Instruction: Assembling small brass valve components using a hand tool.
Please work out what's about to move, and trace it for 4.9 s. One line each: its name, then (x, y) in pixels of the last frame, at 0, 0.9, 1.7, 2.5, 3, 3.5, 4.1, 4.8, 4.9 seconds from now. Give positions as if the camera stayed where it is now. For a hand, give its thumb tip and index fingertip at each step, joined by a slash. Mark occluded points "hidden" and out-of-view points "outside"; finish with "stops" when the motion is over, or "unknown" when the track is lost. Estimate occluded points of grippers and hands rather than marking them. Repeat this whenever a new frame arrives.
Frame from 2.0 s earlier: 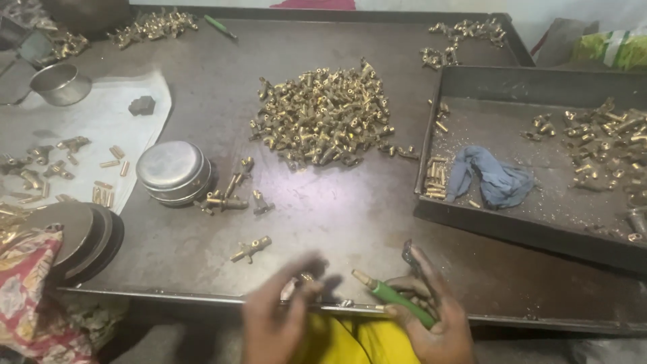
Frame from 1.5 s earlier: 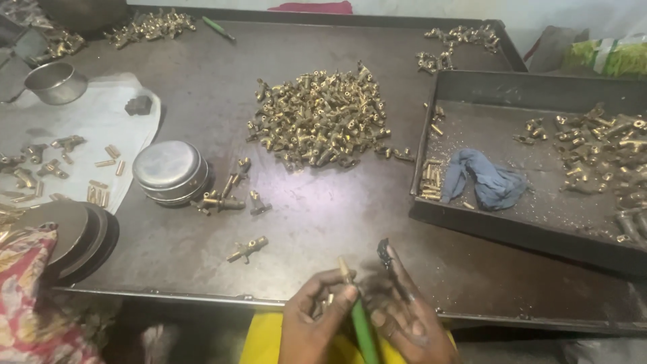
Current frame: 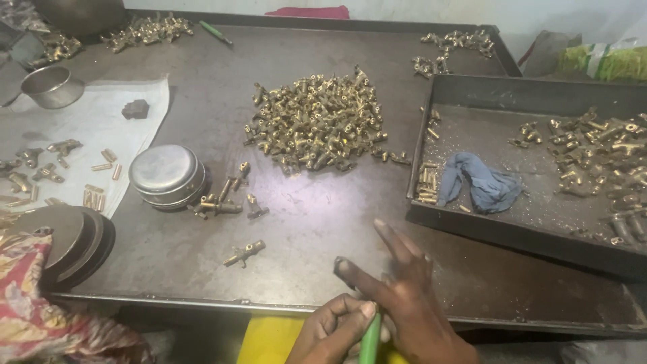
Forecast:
green-handled hand tool: (370, 339) (356, 319) (346, 302) (360, 315) (367, 309) (367, 305) (399, 280) (402, 267) (401, 269)
small brass valve: hidden (321, 296) (325, 274) (328, 277) (296, 254) (328, 280) hidden hidden hidden
small brass valve: hidden hidden hidden hidden hidden hidden hidden (284, 164) (291, 186)
left hand: (365, 310)/(375, 319) (345, 282)/(342, 280) (315, 254)/(325, 248) (322, 273)/(326, 252) (290, 257)/(286, 226) (325, 282)/(326, 258) (93, 188)/(84, 171) (288, 173)/(288, 165) (296, 185)/(293, 177)
right hand: (356, 294)/(338, 269) (372, 311)/(386, 262) (351, 319)/(379, 250) (368, 306)/(347, 278) (378, 300)/(381, 259) (365, 306)/(378, 248) (413, 286)/(422, 241) (406, 277)/(416, 230) (404, 274)/(415, 229)

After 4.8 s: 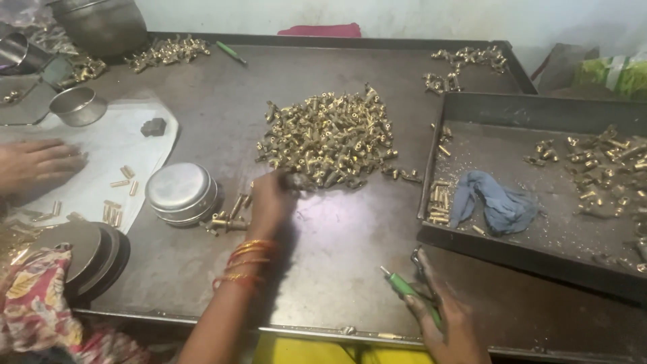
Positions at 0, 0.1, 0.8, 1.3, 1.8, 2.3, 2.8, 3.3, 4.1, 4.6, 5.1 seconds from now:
green-handled hand tool: (406, 290) (406, 291) (397, 305) (384, 308) (380, 324) (375, 363) outside outside (358, 339) (364, 318) (364, 325)
small brass valve: (289, 182) (296, 204) (357, 292) (342, 293) (321, 319) (346, 351) (346, 358) outside (301, 302) (333, 290) (328, 301)
left hand: (293, 192)/(293, 183) (300, 204)/(298, 196) (337, 325)/(350, 292) (352, 294)/(343, 261) (332, 323)/(335, 294) (373, 339)/(377, 336) (379, 346)/(385, 352) (378, 360)/(380, 357) (274, 267)/(302, 260) (322, 276)/(326, 256) (325, 300)/(331, 268)
right hand: (411, 301)/(420, 251) (409, 297)/(421, 250) (398, 314)/(400, 243) (388, 317)/(393, 271) (388, 337)/(409, 271) (369, 335)/(394, 264) (383, 327)/(390, 277) (354, 328)/(350, 283) (369, 348)/(382, 288) (383, 326)/(400, 271) (383, 326)/(395, 279)

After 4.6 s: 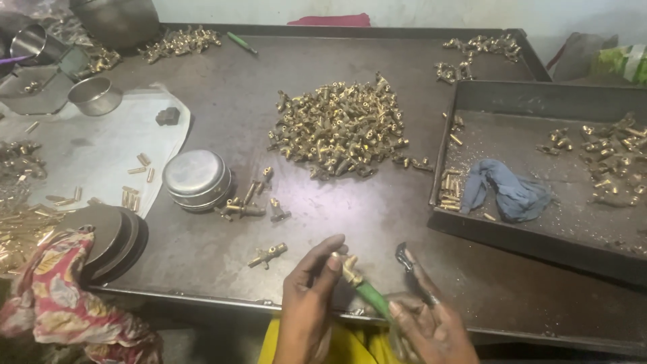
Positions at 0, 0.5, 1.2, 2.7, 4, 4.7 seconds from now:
green-handled hand tool: (376, 300) (376, 308) (377, 307) (427, 266) (401, 294) (392, 310)
small brass valve: (349, 269) (344, 278) (309, 261) (121, 182) stops
small brass valve: hidden hidden hidden hidden (361, 268) (352, 296)
left hand: (336, 258)/(340, 240) (340, 281)/(345, 251) (307, 263)/(303, 233) (278, 177)/(278, 165) (352, 266)/(351, 241) (348, 305)/(354, 279)
right hand: (396, 308)/(412, 256) (395, 309)/(406, 264) (390, 315)/(404, 259) (437, 276)/(455, 233) (405, 305)/(417, 263) (400, 324)/(427, 256)

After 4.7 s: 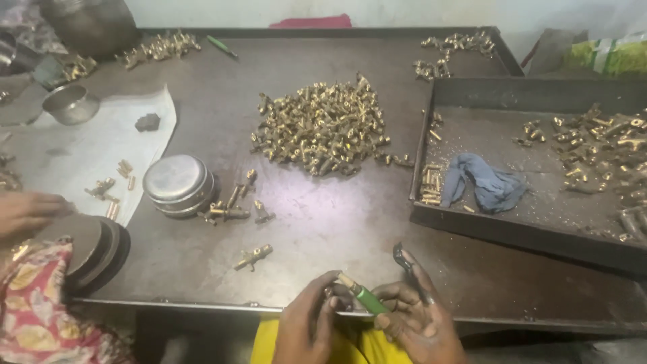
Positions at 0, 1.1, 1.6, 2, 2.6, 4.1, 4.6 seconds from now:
green-handled hand tool: (374, 304) (383, 346) (365, 338) (360, 312) (356, 299) (380, 304) (372, 307)
small brass valve: (334, 293) hidden (340, 319) (327, 272) (331, 279) (335, 280) (333, 288)
left hand: (331, 302)/(335, 276) (379, 326)/(385, 331) (364, 316)/(364, 312) (317, 271)/(324, 265) (321, 261)/(323, 248) (334, 285)/(334, 260) (331, 290)/(333, 268)
right hand: (381, 318)/(406, 250) (371, 306)/(387, 259) (390, 301)/(375, 240) (367, 314)/(387, 251) (354, 309)/(382, 243) (372, 307)/(383, 257) (370, 314)/(386, 252)

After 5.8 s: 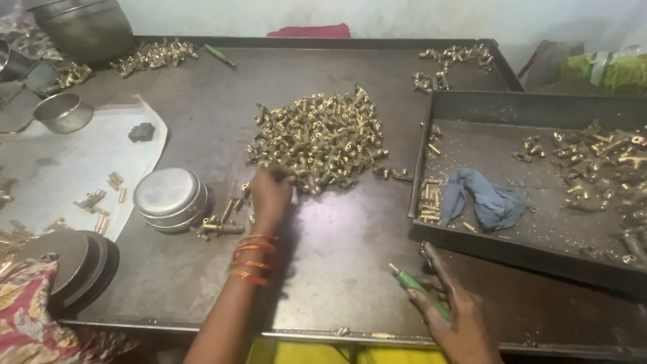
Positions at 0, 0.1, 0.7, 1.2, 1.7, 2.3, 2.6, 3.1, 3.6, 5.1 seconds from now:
green-handled hand tool: (416, 287) (413, 287) (373, 301) (382, 325) (363, 326) (365, 362) outside outside (360, 362) (362, 325)
small brass valve: (286, 177) (293, 201) (338, 277) (337, 303) (325, 328) (335, 343) (335, 351) (331, 351) (327, 351) (332, 298)
left hand: (289, 180)/(292, 176) (293, 198)/(295, 195) (345, 299)/(330, 262) (334, 303)/(337, 276) (341, 322)/(348, 303) (360, 329)/(365, 327) (365, 343)/(369, 339) (359, 345)/(370, 347) (361, 345)/(366, 340) (311, 286)/(319, 267)
right hand: (412, 294)/(426, 246) (412, 296)/(425, 245) (378, 315)/(377, 255) (371, 335)/(388, 281) (369, 337)/(393, 276) (383, 314)/(368, 283) (370, 312)/(370, 262) (358, 330)/(365, 270) (382, 309)/(364, 261) (372, 337)/(396, 272)

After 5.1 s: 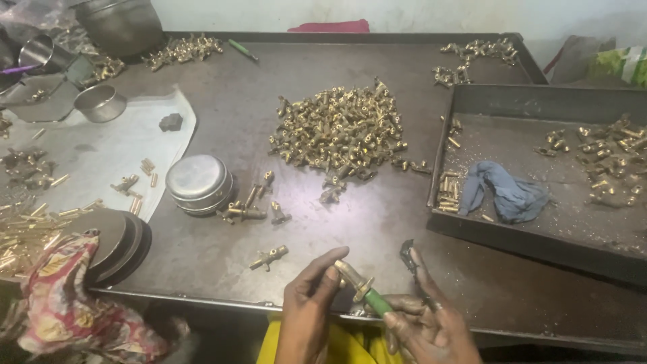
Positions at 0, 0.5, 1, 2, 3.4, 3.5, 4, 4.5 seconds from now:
green-handled hand tool: (382, 306) (380, 322) (383, 320) (394, 312) (397, 316) (399, 312) (431, 279) (422, 282)
small brass valve: (354, 279) (351, 290) (350, 284) (353, 288) (354, 288) (351, 286) (90, 194) (90, 194)
small brass valve: (330, 195) (330, 195) (330, 195) (330, 195) (330, 195) (330, 195) (330, 195) (349, 218)
left hand: (334, 267)/(341, 250) (338, 283)/(341, 263) (346, 288)/(350, 255) (349, 288)/(351, 264) (351, 289)/(351, 266) (347, 287)/(347, 265) (268, 202)/(265, 183) (342, 210)/(344, 213)
right hand: (392, 318)/(416, 258) (390, 312)/(397, 269) (390, 313)/(383, 275) (390, 313)/(410, 256) (387, 320)/(404, 255) (387, 311)/(404, 246) (421, 284)/(446, 231) (417, 290)/(434, 242)

